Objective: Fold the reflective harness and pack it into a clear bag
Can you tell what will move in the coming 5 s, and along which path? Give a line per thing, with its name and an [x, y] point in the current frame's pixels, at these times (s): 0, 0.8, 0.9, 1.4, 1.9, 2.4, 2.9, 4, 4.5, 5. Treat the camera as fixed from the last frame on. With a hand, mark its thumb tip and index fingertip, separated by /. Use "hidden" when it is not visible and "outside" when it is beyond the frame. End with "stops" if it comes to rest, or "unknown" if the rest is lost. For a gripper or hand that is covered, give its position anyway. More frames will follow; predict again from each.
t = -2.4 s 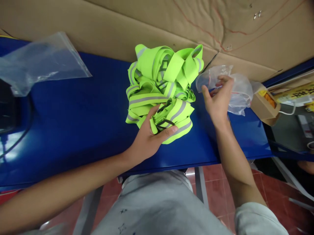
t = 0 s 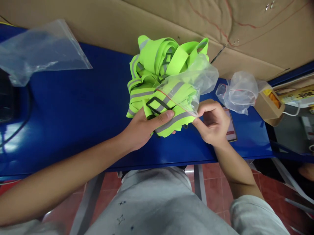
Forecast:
folded neon reflective harness: [171, 108] [169, 107] [169, 107] [165, 104] [164, 102] [166, 103] [165, 106] [162, 103] [179, 121] [176, 124]
clear zip bag with red seal: [191, 85] [190, 84] [189, 83] [184, 81] [179, 78] [178, 86] [178, 91] [182, 90] [210, 98] [190, 105]
left hand: [180, 112]/[174, 106] [179, 114]/[176, 112] [179, 118]/[177, 112] [178, 112]/[170, 99] [177, 111]/[173, 97] [179, 113]/[173, 102] [179, 116]/[172, 100] [174, 115]/[167, 99] [177, 131]/[175, 116] [172, 131]/[181, 120]
right hand: [188, 119]/[197, 119] [190, 114]/[195, 118] [192, 114]/[196, 121] [188, 111]/[191, 117] [192, 105]/[193, 103] [194, 108]/[194, 114] [194, 110]/[196, 114] [180, 124]/[179, 125] [186, 139]/[197, 131] [174, 138]/[181, 131]

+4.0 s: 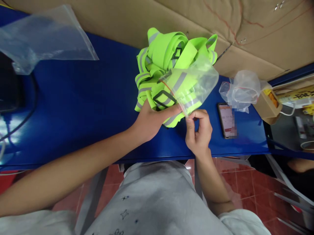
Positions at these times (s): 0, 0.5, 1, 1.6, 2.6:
folded neon reflective harness: [174, 97] [189, 115] [184, 118] [187, 119] [183, 119]
clear zip bag with red seal: [192, 85] [221, 93] [199, 100] [196, 101] [196, 103]
left hand: [186, 108]/[178, 93] [186, 124]/[186, 109] [179, 126]/[189, 115] [190, 129]/[194, 119] [182, 127]/[187, 124]
right hand: [189, 119]/[188, 119] [197, 131]/[208, 124] [182, 132]/[189, 125] [195, 125]/[200, 123] [190, 130]/[189, 129]

